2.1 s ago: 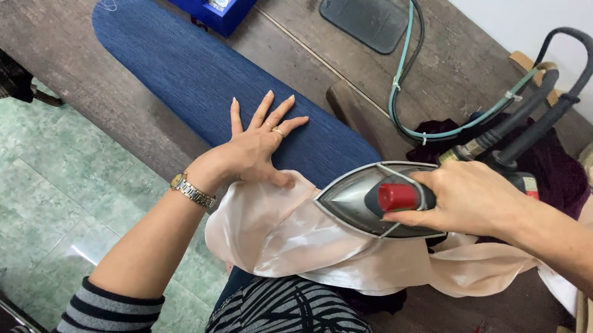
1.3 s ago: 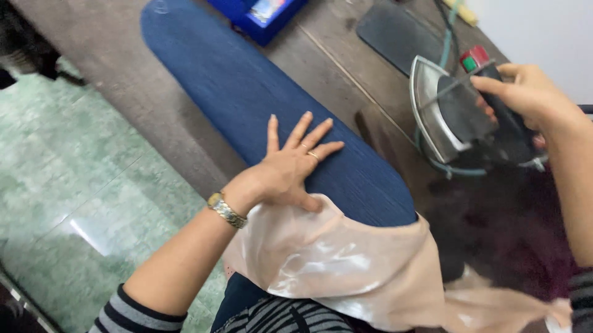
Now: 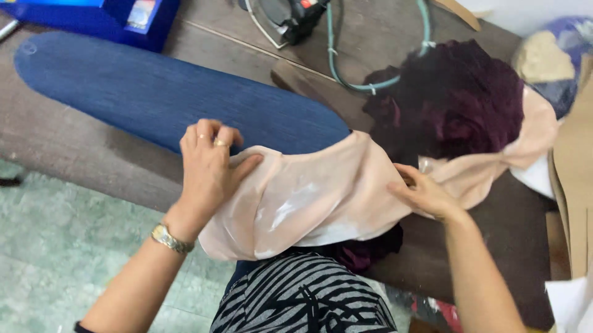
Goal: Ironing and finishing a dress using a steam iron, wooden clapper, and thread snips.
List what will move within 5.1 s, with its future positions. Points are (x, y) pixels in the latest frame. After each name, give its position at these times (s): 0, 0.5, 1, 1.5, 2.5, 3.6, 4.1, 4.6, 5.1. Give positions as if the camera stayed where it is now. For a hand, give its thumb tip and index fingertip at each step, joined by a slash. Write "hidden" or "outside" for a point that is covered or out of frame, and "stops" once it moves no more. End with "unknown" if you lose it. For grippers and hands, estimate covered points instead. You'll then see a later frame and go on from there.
peach satin and burgundy velvet dress: (315, 199) (326, 194) (334, 215) (390, 140) (275, 125) (259, 122) (234, 117) (217, 108) (248, 129)
left hand: (259, 164)/(239, 148) (266, 204)/(248, 151) (283, 197)/(286, 175) outside (121, 74)/(110, 67) (162, 208)/(166, 188) outside/(0, 100) outside (73, 221)/(120, 183)
right hand: (388, 186)/(394, 165) (379, 203)/(408, 186) (399, 226)/(405, 219) outside (407, 150)/(412, 138) (391, 114)/(401, 118) (391, 81)/(390, 78) (456, 67)/(454, 75) (409, 131)/(408, 133)

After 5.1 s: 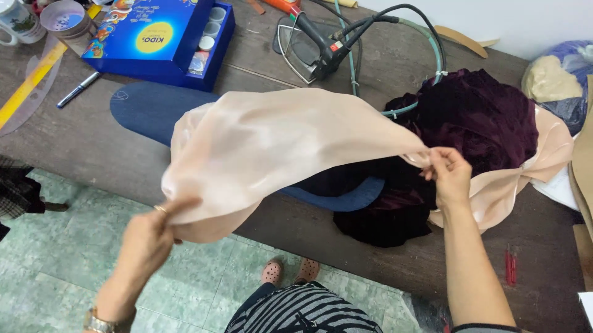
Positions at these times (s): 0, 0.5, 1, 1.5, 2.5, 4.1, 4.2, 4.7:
peach satin and burgundy velvet dress: (292, 153) (293, 152) (301, 155) (357, 173) (290, 199) (290, 157) (293, 148) (296, 156)
left hand: (161, 231)/(195, 199) (197, 231)/(214, 210) (176, 185)/(183, 175) (126, 206)/(137, 188) (141, 66)/(129, 69) (126, 88)/(130, 73) (165, 90)/(167, 87) (198, 92)/(186, 88)
right hand: (432, 151)/(431, 152) (424, 158)/(422, 157) (387, 164)/(390, 132) (509, 144)/(506, 122) (434, 176)/(422, 187) (462, 171)/(450, 178) (438, 173)/(427, 180) (365, 202)/(375, 164)

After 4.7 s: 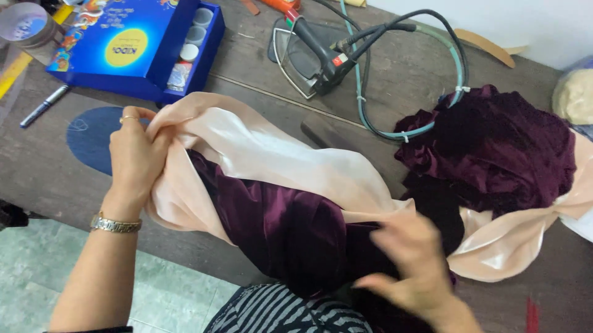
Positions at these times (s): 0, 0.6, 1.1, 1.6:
peach satin and burgundy velvet dress: (287, 199) (275, 212) (275, 224) (277, 222)
left hand: (166, 128)/(152, 122) (114, 120)/(108, 107) (126, 135)/(120, 128) (102, 136)/(102, 139)
right hand: (368, 281)/(383, 233) (337, 272)/(320, 241) (300, 291)/(305, 302) (336, 290)/(301, 271)

